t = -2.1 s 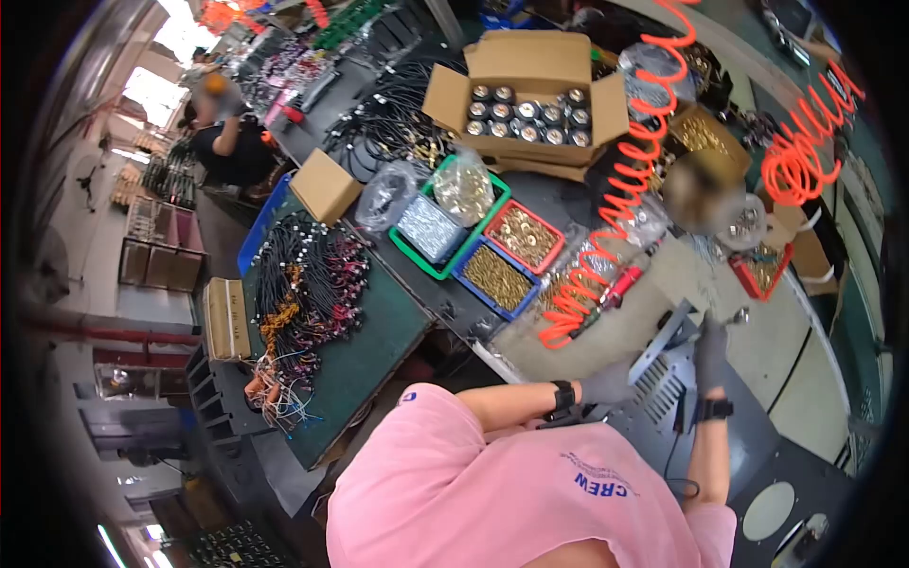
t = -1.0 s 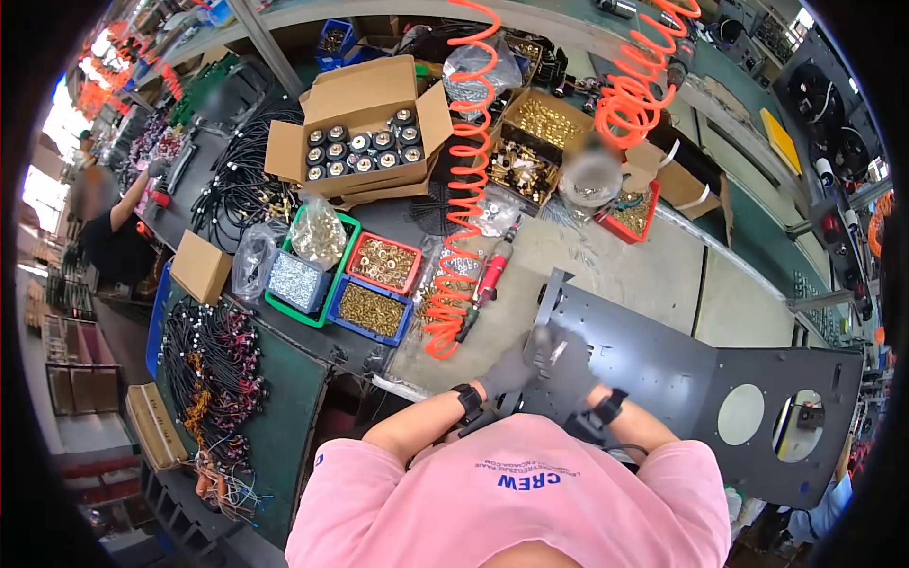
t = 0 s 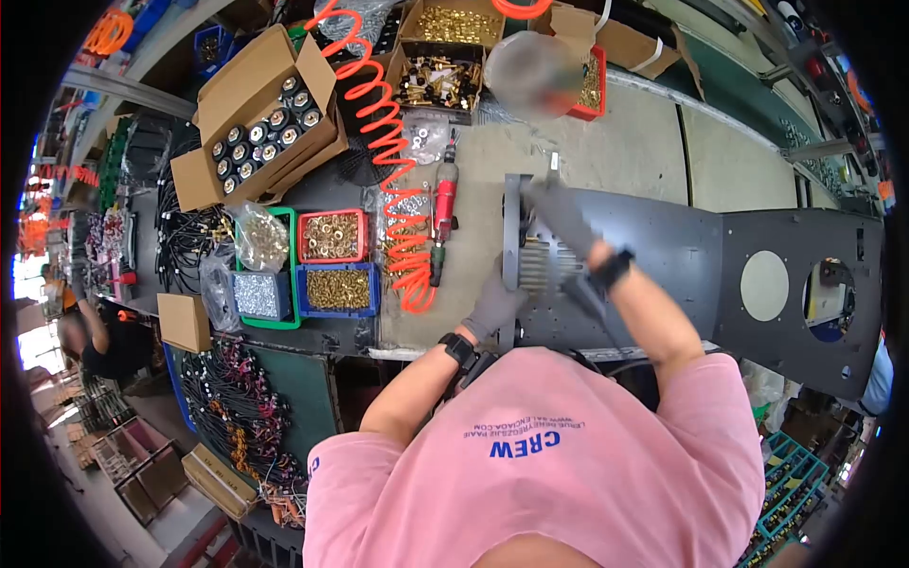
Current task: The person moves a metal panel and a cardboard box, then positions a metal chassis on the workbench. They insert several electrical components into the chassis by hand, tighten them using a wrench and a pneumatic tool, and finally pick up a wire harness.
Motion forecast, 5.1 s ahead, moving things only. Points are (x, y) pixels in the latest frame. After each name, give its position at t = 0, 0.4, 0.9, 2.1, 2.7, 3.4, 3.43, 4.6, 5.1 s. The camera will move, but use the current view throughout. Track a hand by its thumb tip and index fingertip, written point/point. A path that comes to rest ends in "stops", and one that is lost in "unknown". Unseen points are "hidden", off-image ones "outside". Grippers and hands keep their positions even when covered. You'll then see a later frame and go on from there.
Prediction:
dark gray bent metal chassis: (682, 277) (685, 272) (682, 271) (682, 260) (689, 276) (708, 248) (708, 248) (688, 289) (696, 269)
small silver socket wrench: (552, 168) (554, 162) (544, 216) (545, 248) (552, 219) outside outside hidden hidden
black pneumatic ratchet wrench: outside outside outside outside outside outside outside (599, 306) (565, 282)
left hand: (523, 289)/(512, 251) (523, 289)/(514, 254) (525, 284)/(514, 249) (533, 285)/(514, 250) (524, 282)/(506, 249) (447, 115)/(434, 96) (445, 112)/(433, 94) (519, 236)/(499, 207) (525, 254)/(521, 239)
right hand: (520, 200)/(529, 206) (524, 196)/(528, 202) (521, 221)/(525, 216) (523, 228)/(530, 225) (540, 194)/(543, 192) outside outside (596, 289)/(587, 279) (560, 275)/(556, 263)

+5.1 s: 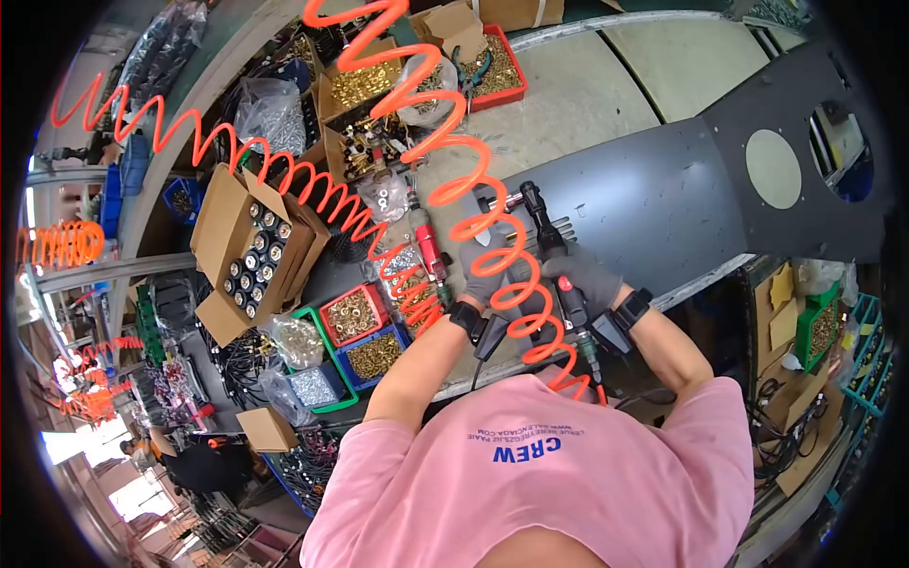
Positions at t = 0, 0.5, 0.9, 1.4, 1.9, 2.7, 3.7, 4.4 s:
dark gray bent metal chassis: (675, 199) (668, 198) (666, 210) (663, 228) (657, 236) (675, 225) (663, 182) (656, 231)
black pneumatic ratchet wrench: (560, 270) (557, 266) (588, 286) (592, 368) (584, 373) (593, 365) outside outside
left hand: (518, 258)/(510, 244) (518, 258)/(510, 244) (506, 234)/(495, 221) (500, 229)/(491, 214) (497, 226)/(483, 210) (496, 221)/(480, 207) (496, 229)/(472, 215) (478, 245)/(463, 220)
right hand: (546, 268)/(544, 256) (543, 270)/(545, 263) (574, 276)/(571, 281) (588, 392)/(577, 383) (584, 401)/(574, 382) (593, 403)/(585, 371) outside (501, 327)/(502, 278)

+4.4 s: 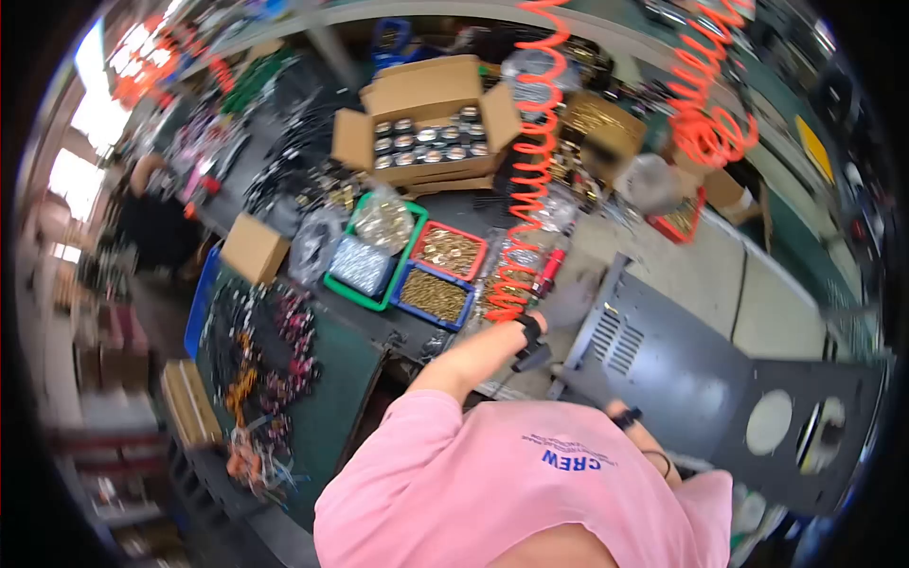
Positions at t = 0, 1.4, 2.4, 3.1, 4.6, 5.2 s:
dark gray bent metal chassis: (703, 383) (722, 510) (632, 333) (584, 352) stops
red pneumatic screwdriver: (548, 273) (548, 273) (548, 273) (553, 269) (441, 292) (279, 302)
left hand: (595, 299)/(597, 276) (641, 402)/(654, 382) (526, 376)/(538, 350) (306, 287)/(307, 279) (345, 269)/(344, 261) (343, 253)/(341, 250)
right hand: (559, 362)/(583, 334) (641, 491)/(647, 459) (565, 415)/(570, 398) (566, 273)/(567, 246) (394, 311)/(416, 268) (272, 303)/(262, 247)

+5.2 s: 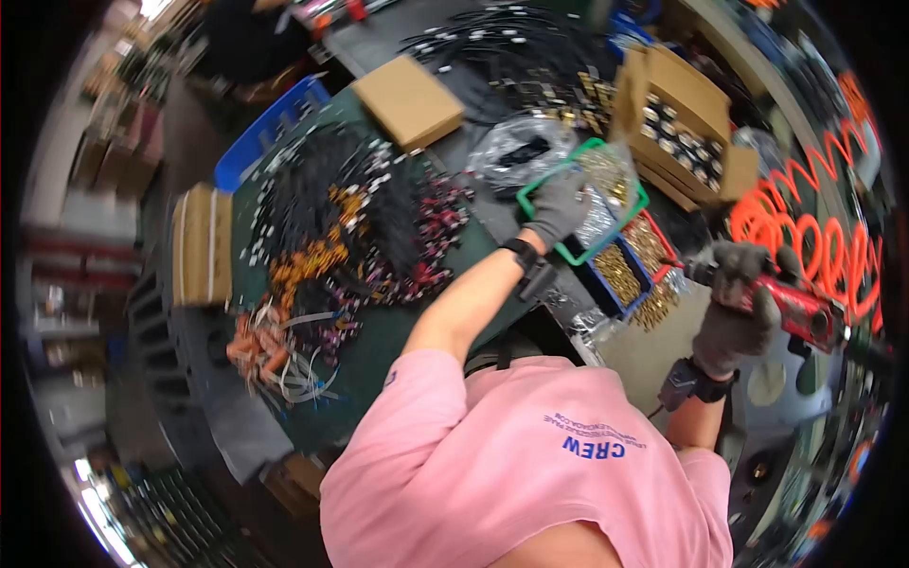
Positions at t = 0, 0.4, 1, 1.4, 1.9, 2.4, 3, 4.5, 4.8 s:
red pneumatic screwdriver: (784, 308) (764, 254) (788, 299) (733, 298) (719, 302) (730, 342) (739, 398) (792, 482) (795, 502)
left hand: (588, 191)/(582, 186) (589, 228)/(596, 238) (623, 181)/(612, 154) (582, 213)/(594, 219) (527, 271)/(539, 269) (548, 284)/(561, 295) (561, 291)/(581, 298) (466, 229)/(469, 222) (479, 187)/(470, 170)
right hand: (767, 298)/(784, 241) (734, 239)/(711, 210) (764, 283)/(764, 247) (735, 257)/(715, 247) (698, 253)/(677, 204) (702, 298)/(700, 247) (716, 343)/(720, 292) (785, 491)/(822, 449) (790, 505)/(822, 478)

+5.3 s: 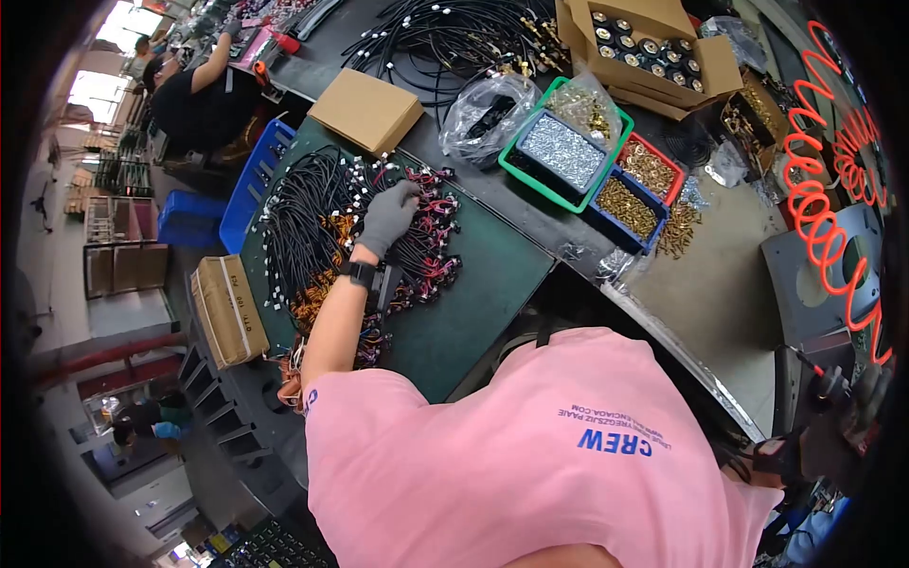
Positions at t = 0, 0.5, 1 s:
red pneumatic screwdriver: (841, 398) (854, 406) (856, 412)
left hand: (415, 199)/(415, 189) (458, 270)/(450, 259) (440, 250)/(428, 243)

